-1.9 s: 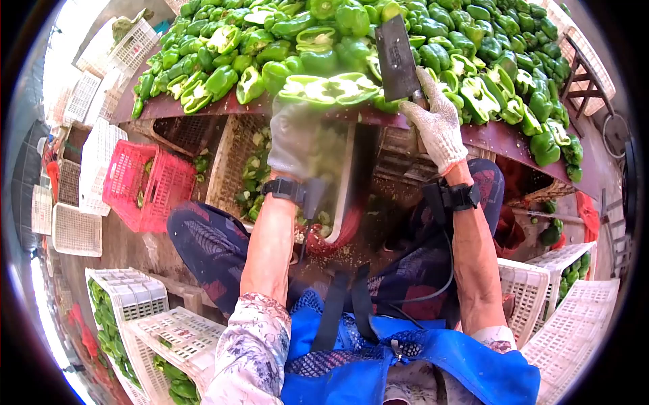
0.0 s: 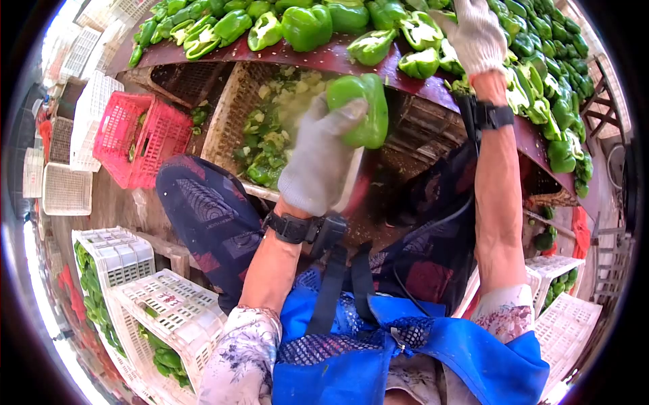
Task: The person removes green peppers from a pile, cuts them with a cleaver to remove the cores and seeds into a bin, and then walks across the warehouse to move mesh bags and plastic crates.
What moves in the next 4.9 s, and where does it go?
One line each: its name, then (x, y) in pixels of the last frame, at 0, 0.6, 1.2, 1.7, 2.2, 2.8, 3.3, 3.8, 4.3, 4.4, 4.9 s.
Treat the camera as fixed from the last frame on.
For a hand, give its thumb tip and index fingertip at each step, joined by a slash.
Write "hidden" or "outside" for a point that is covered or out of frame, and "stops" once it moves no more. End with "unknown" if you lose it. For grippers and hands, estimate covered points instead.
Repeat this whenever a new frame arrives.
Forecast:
cleaver with wooden handle: hidden (441, 12) (441, 12) (441, 12) (436, 13) (454, 8) (455, 30) stops
green pepper half: (359, 109) (347, 83) (347, 89) (338, 90) (325, 93) (290, 96) (305, 96) (315, 112) (306, 114) (309, 119) (269, 115)
left hand: (358, 105)/(345, 82) (351, 103)/(341, 65) (344, 116)/(332, 69) (354, 112)/(327, 73) (342, 115)/(304, 73) (244, 90)/(311, 82) (269, 90)/(319, 73) (323, 106)/(322, 81) (297, 93)/(304, 83) (292, 95)/(301, 82) (245, 103)/(261, 76)
right hand: (435, 15)/outside (367, 107)/(362, 41) (374, 117)/(363, 70) (405, 49)/(395, 39) (455, 43)/(459, 24) (457, 39)/(468, 31) (340, 145)/(332, 83) (329, 130)/(319, 117) (310, 116)/(302, 105) (314, 107)/(308, 96) (292, 111)/(276, 97)

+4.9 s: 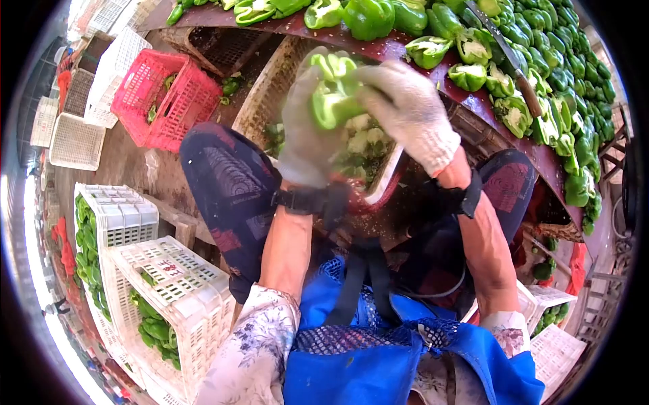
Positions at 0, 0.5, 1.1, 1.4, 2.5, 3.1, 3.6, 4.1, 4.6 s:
green pepper half: (335, 91) (345, 99) (338, 96) (344, 89) (214, 82) hidden hidden hidden hidden
green pepper half: (427, 51) (427, 51) (427, 51) (427, 51) (427, 51) (427, 51) (396, 39) (353, 27) (353, 57)
left hand: (313, 73)/(331, 51) (360, 94)/(358, 63) (326, 81)/(336, 59) (324, 72)/(331, 51) (297, 84)/(336, 78) (309, 92)/(330, 96) (376, 92)/(391, 99) (348, 89)/(326, 54) (313, 92)/(315, 69)
right hand: (361, 92)/(348, 75) (344, 115)/(342, 116) (362, 84)/(354, 87) (362, 86)/(354, 77) (250, 106)/(220, 88) (400, 151)/(393, 142) (432, 61)/(428, 36) (377, 76)/(354, 52) (355, 79)/(333, 68)

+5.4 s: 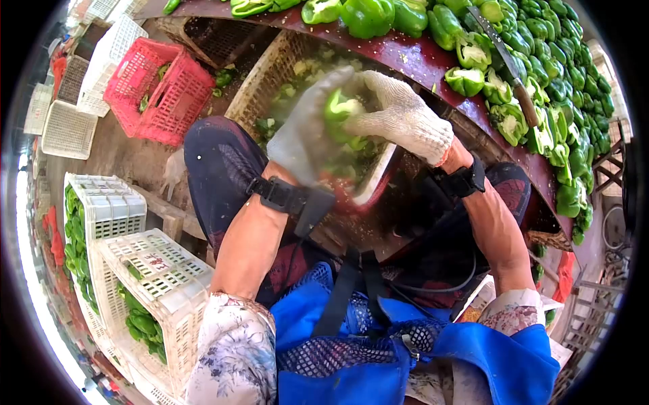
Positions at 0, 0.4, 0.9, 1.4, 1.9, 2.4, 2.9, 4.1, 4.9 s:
green pepper half: (344, 114) (341, 114) (336, 130) (324, 115) (348, 92) (341, 42) (336, 108) hidden hidden
left hand: (348, 90)/(348, 75) (349, 106)/(343, 78) (339, 98)/(343, 96) (303, 86)/(320, 84) (322, 71)/(327, 52) (282, 73)/(316, 64) (292, 66)/(349, 60) (92, 274)/(88, 268) (161, 296)/(154, 290)
right hand: (349, 126)/(346, 94) (347, 128)/(341, 99) (344, 136)/(340, 128) (380, 67)/(377, 47) (348, 91)/(349, 65) (348, 61)/(322, 30) (368, 75)/(352, 55) (354, 118)/(339, 91) (379, 23)/outside

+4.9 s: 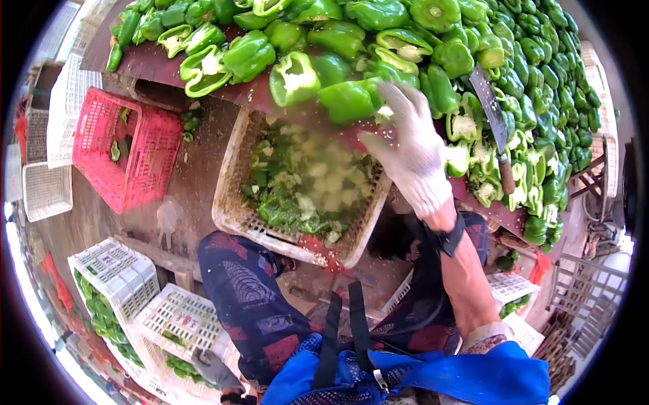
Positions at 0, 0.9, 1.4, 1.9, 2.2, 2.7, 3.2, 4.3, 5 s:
green pepper half: hidden (487, 109) (575, 219) (554, 272) (491, 304) (438, 327) (411, 319) (479, 324) (514, 299)
left hand: (206, 352)/(198, 349) outside/(418, 39) (565, 120)/(501, 91) (544, 264)/(541, 168) (487, 227)/(489, 194) (390, 265)/(404, 254) (392, 286)/(385, 268) (415, 371)/(456, 236) (550, 305)/(520, 265)
right hand: (369, 137)/(379, 94) (546, 211)/(549, 109) (586, 250)/(596, 155) (562, 330)/(562, 251) (507, 332)/(507, 300) (482, 357)/(463, 378) (438, 339)/(438, 317) (515, 295)/(501, 261) (514, 311)/(496, 311)

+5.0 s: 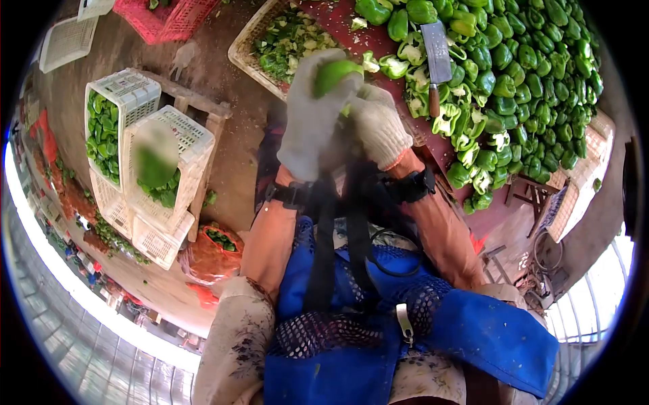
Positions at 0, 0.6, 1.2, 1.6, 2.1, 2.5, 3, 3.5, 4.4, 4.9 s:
green pepper half: (337, 78) (301, 89) (270, 78) (236, 79) (162, 169) (124, 209) hidden hidden hidden hidden
left hand: (343, 76)/(333, 55) (306, 87)/(296, 68) (237, 77)/(245, 60) (189, 95)/(203, 76) (164, 167)/(165, 148) (171, 259)/(171, 238) (191, 283)/(184, 267) (215, 293)/(209, 284) (274, 328)/(278, 325) (279, 327)/(284, 323)
right hand: (343, 95)/(341, 100) (318, 101)/(323, 100) (272, 97)/(282, 56) (242, 89)/(219, 52) (173, 168)/(146, 161) (125, 211)/(112, 201) (130, 254)/(150, 269) (205, 300)/(209, 299) (199, 349)/(198, 346) (215, 331)/(214, 329)

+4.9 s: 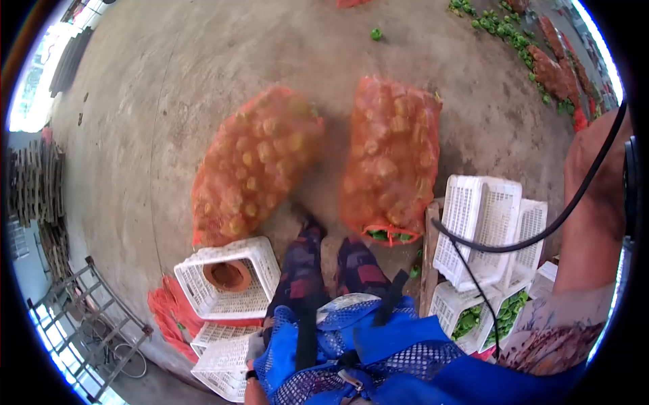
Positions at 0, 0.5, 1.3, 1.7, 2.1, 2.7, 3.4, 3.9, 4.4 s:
left hand: (270, 327)/(270, 328) (232, 146)/(232, 155) outside outside outside outside outside outside outside
right hand: (400, 198)/(403, 192) (383, 23)/(386, 23) outside outside outside outside outside outside outside

